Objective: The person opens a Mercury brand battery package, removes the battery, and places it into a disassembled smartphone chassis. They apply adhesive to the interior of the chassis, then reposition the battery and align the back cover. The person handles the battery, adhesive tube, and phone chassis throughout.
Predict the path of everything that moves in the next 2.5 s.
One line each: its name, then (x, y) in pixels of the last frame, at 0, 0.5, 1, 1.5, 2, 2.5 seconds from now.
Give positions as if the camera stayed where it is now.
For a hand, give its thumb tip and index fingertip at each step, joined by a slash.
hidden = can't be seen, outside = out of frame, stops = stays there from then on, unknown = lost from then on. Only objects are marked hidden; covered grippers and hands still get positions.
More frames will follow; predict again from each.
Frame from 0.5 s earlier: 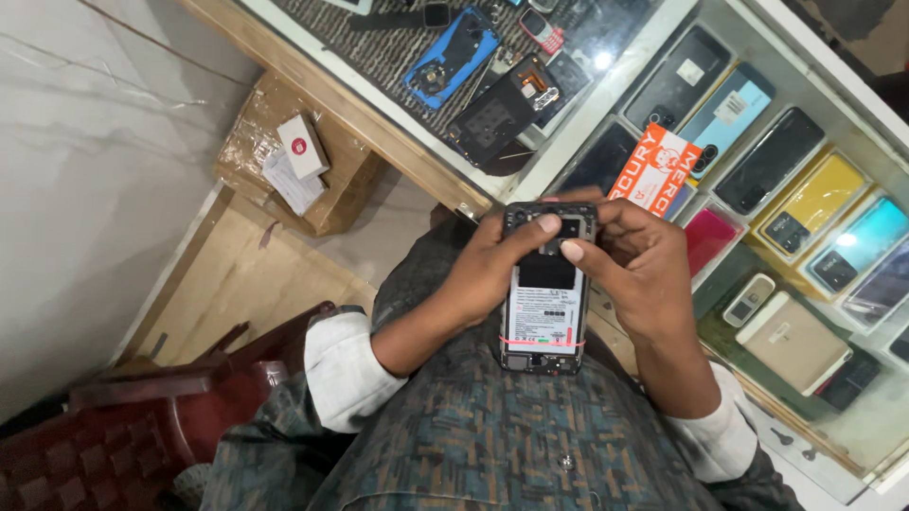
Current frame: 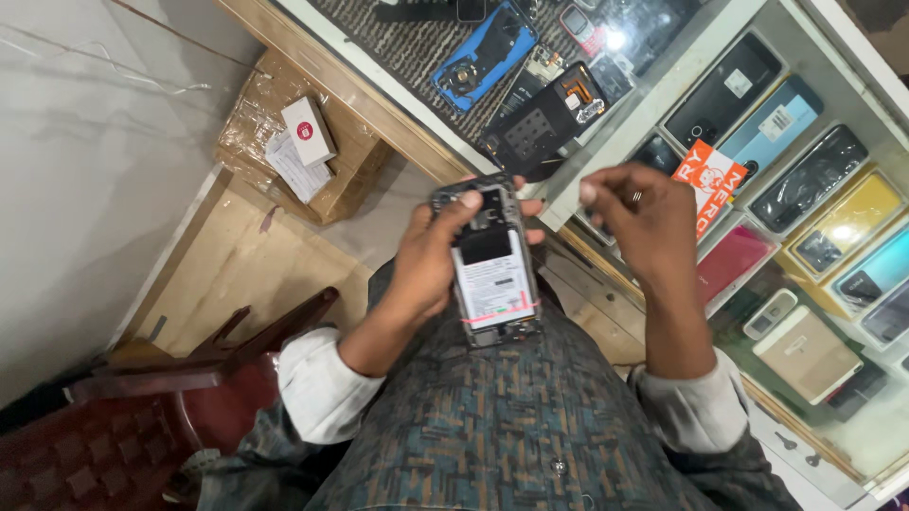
open smartphone chassis with battery: (487, 263) (413, 229) (503, 249) (610, 399) outside outside
left hand: (473, 195)/(513, 186) (403, 152)/(448, 150) (541, 175)/(576, 190) (677, 360)/(700, 371) outside outside
right hand: (583, 193)/(582, 189) (544, 127)/(549, 120) (638, 196)/(643, 196) (750, 437)/(754, 440) outside outside

